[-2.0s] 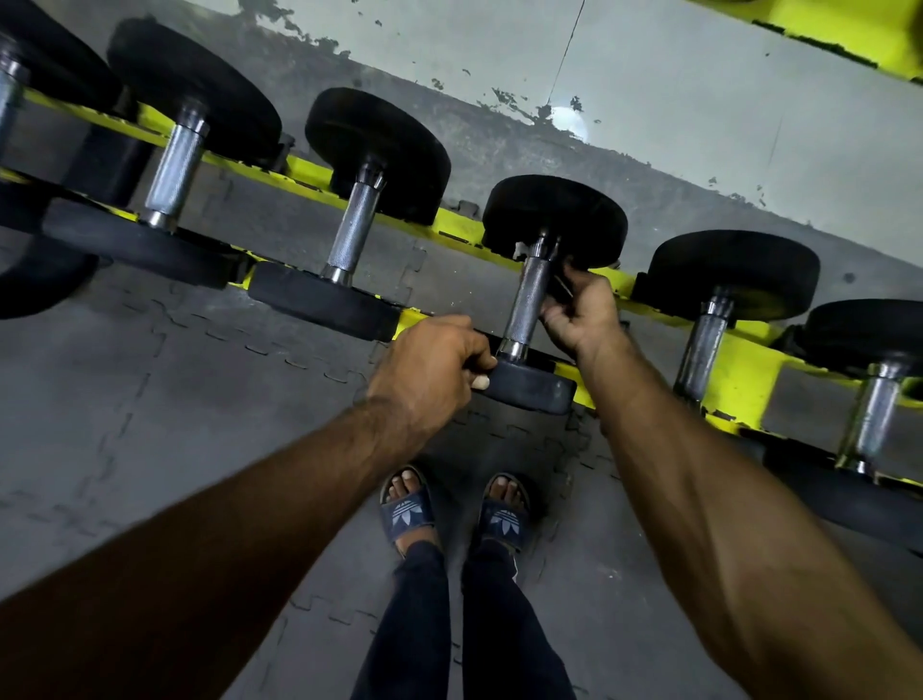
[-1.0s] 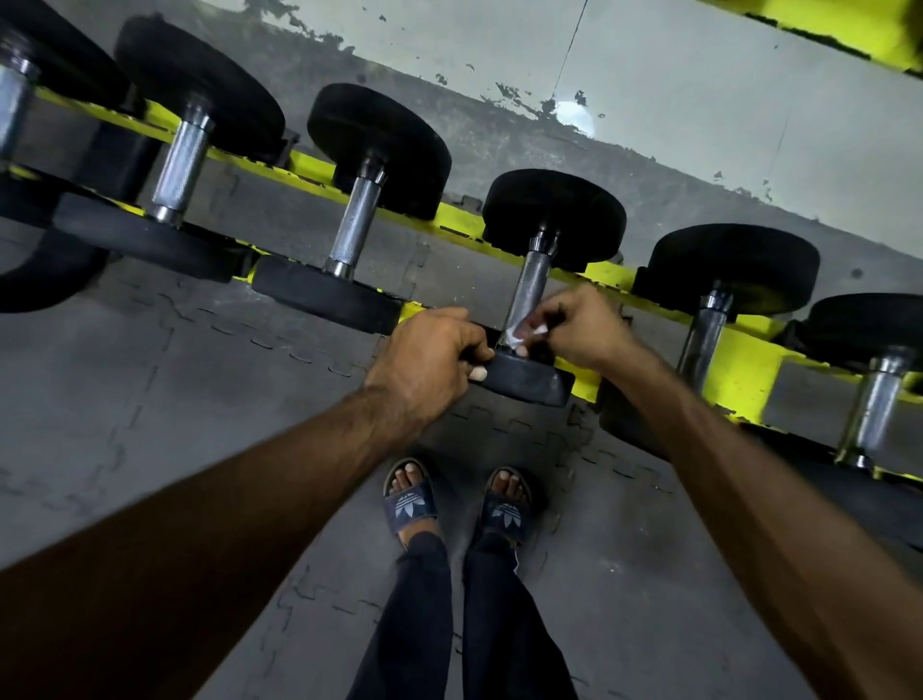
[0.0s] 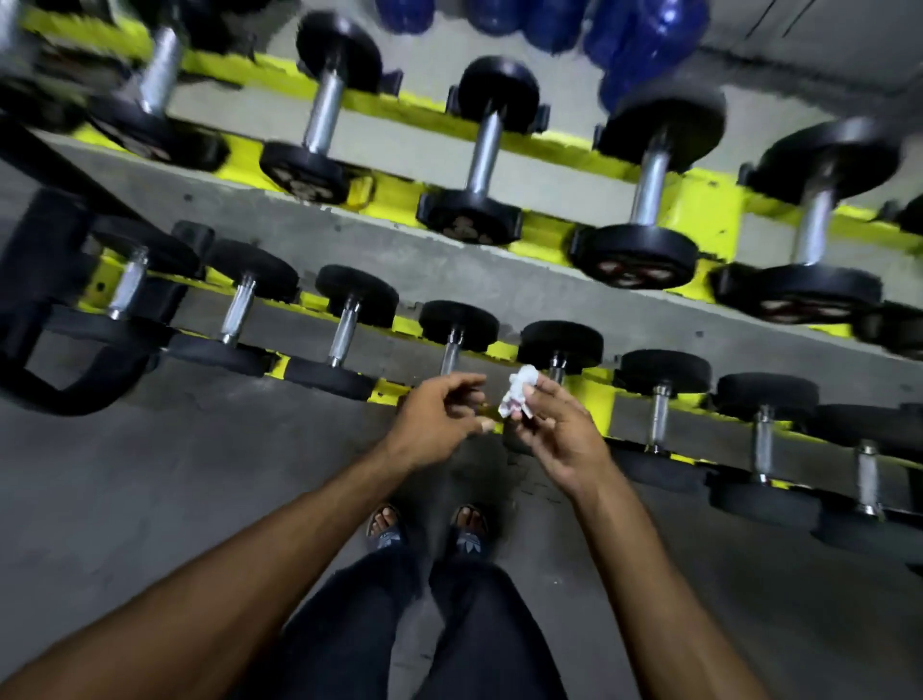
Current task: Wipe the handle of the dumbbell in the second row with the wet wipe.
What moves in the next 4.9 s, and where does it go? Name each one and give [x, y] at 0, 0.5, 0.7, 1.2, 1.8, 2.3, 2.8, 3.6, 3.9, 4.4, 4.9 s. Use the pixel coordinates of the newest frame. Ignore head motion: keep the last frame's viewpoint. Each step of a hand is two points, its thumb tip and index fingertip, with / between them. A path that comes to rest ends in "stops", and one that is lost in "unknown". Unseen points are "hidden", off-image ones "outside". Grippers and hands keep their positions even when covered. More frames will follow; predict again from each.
white wet wipe: [518, 391] [564, 372] [562, 360] [578, 322] [598, 317] [550, 321] [616, 327] [710, 358] [699, 358] [619, 419] [559, 416]
left hand: [487, 430]/[486, 383] [558, 416]/[569, 351] [563, 392]/[565, 348] [569, 327]/[583, 297] [607, 326]/[596, 314] [543, 332]/[547, 324] [597, 351]/[591, 331] [717, 371]/[710, 344] [680, 357]/[688, 348] [576, 417]/[576, 409] [547, 445]/[532, 434]
right hand: [520, 394]/[520, 377] [567, 387]/[565, 367] [563, 376]/[564, 357] [573, 326]/[567, 304] [603, 320]/[601, 302] [555, 336]/[557, 320] [617, 348]/[623, 325] [710, 356]/[706, 344] [700, 364]/[694, 347] [619, 423]/[621, 419] [562, 418]/[557, 415]

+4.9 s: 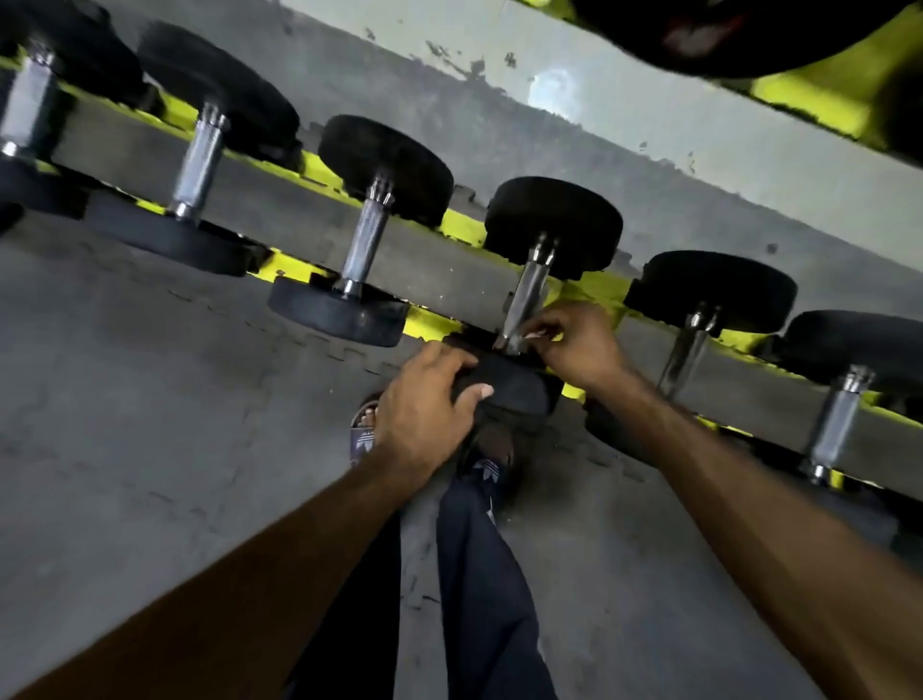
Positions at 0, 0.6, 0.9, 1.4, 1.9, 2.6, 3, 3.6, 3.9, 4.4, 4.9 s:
white wet wipe: [525, 338] [528, 347] [530, 351] [536, 341] [536, 328] [525, 293] [499, 307] [499, 311] [527, 323] [548, 302] [533, 330]
right hand: [528, 342]/[521, 337] [495, 325]/[488, 326] [534, 357]/[526, 353] [528, 353]/[524, 344] [535, 332]/[530, 322] [529, 293]/[527, 284] [514, 294]/[523, 295] [506, 308]/[516, 317] [526, 326]/[526, 330] [548, 297]/[548, 288] [539, 334]/[523, 327]

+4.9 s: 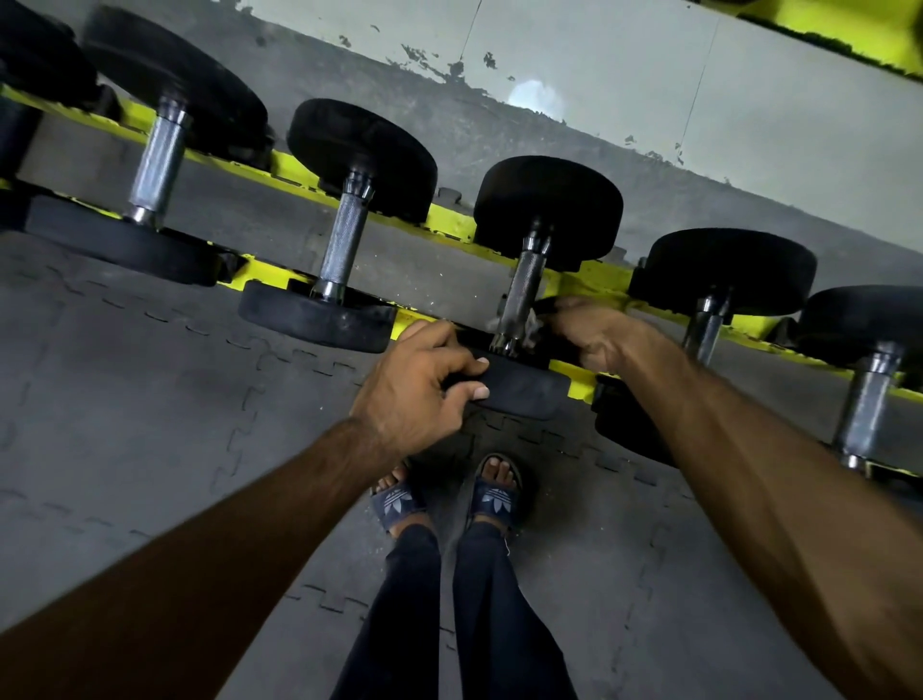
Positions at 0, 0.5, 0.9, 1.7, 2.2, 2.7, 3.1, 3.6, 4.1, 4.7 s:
white wet wipe: [532, 326] [537, 318] [536, 320] [542, 302] [546, 285] [541, 297] [551, 255] [532, 282] [513, 311] [536, 283]
right hand: [539, 331]/[521, 324] [535, 323]/[536, 316] [546, 329]/[537, 311] [543, 321]/[532, 300] [552, 284]/[554, 263] [538, 299]/[532, 286] [554, 255]/[560, 248] [509, 274]/[501, 272] [529, 316]/[513, 302] [545, 287]/[536, 282]

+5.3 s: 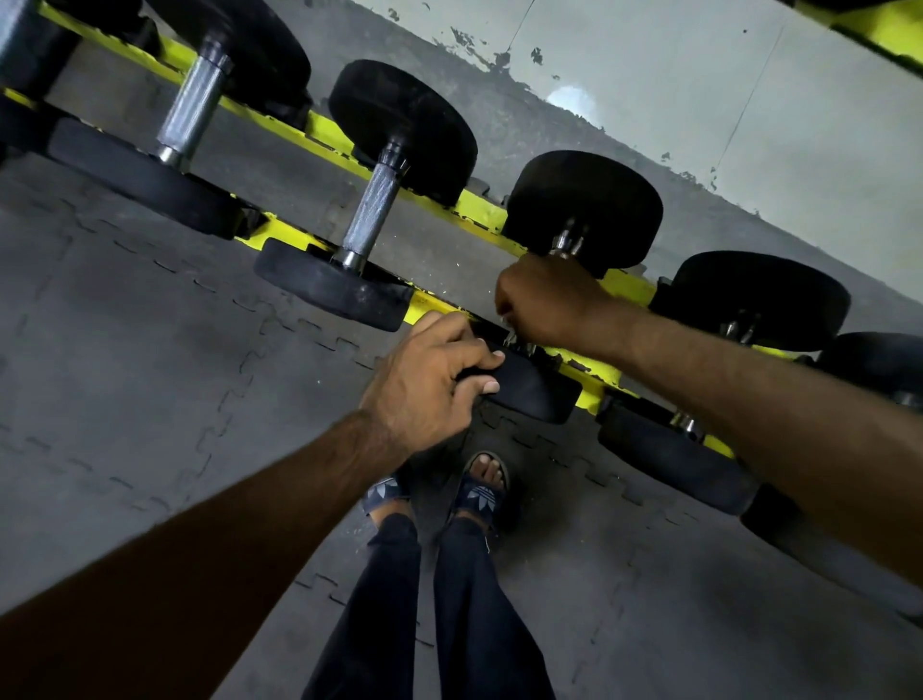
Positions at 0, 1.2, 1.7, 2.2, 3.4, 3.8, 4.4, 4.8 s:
white wet wipe: hidden [512, 299] [532, 266] hidden [553, 337] [551, 346] [521, 311] [528, 316]
right hand: [521, 307]/[517, 311] [534, 294]/[534, 301] [542, 289]/[544, 291] [535, 272]/[535, 270] [550, 322]/[553, 321] [558, 345]/[547, 327] [537, 325]/[525, 322] [516, 296]/[505, 296]

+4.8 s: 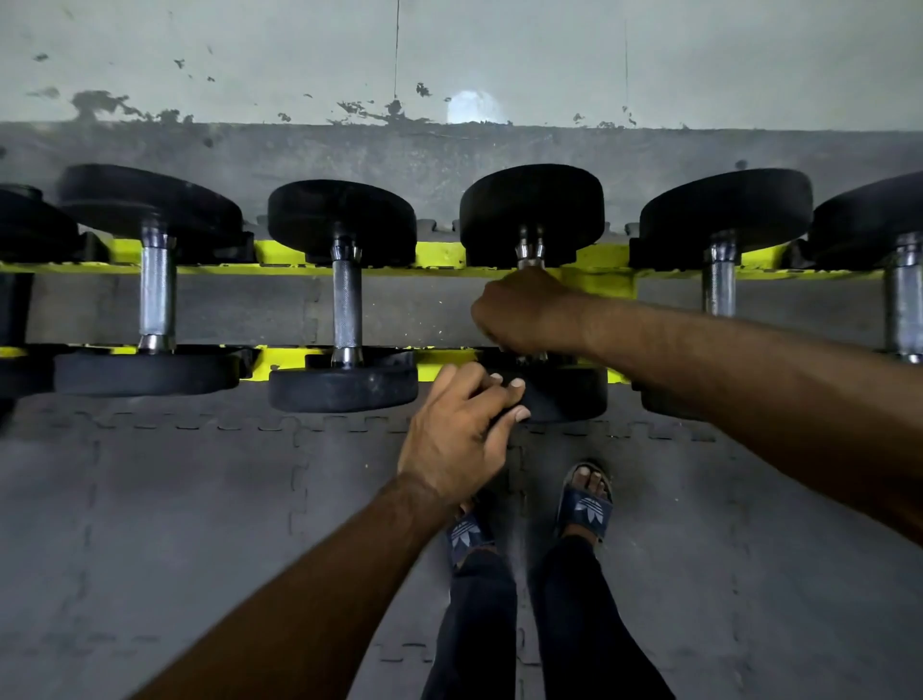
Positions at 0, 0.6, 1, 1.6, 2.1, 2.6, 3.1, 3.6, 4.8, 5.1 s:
white wet wipe: [527, 331] [540, 333] [552, 268] [518, 356] [604, 344] [755, 351] [841, 340] [752, 346] [740, 350] [732, 297]
left hand: [518, 404]/[512, 387] [523, 402]/[511, 386] [524, 399]/[506, 390] [519, 401]/[505, 391] [570, 378]/[554, 334] [749, 365]/[752, 336] [826, 343]/[822, 343] [778, 388]/[756, 374] [750, 400]/[737, 378] [745, 399]/[733, 380]
right hand: [507, 318]/[498, 321] [547, 321]/[550, 339] [547, 261]/[546, 254] [525, 350]/[518, 347] [599, 329]/[601, 322] [752, 343]/[754, 322] [844, 347]/[838, 329] [762, 350]/[757, 337] [745, 345]/[750, 348] [741, 311]/[729, 298]

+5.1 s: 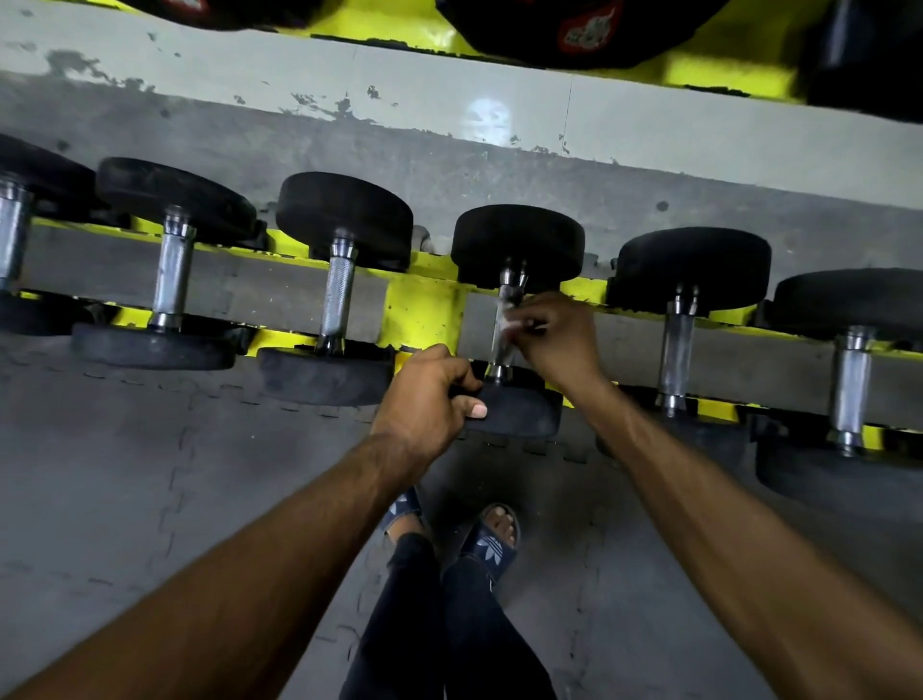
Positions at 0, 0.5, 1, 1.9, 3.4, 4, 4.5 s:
white wet wipe: [506, 319] [486, 348] [485, 341] hidden [510, 335] [510, 328] [504, 294]
left hand: [482, 410]/[472, 391] [486, 406]/[475, 391] [477, 409]/[473, 389] [460, 417]/[472, 391] stops
right hand: [512, 333]/[504, 320] [494, 356]/[498, 357] [492, 345]/[504, 345] [473, 347]/[476, 349] [512, 340]/[511, 332] [525, 322]/[517, 316] [516, 290]/[508, 297]

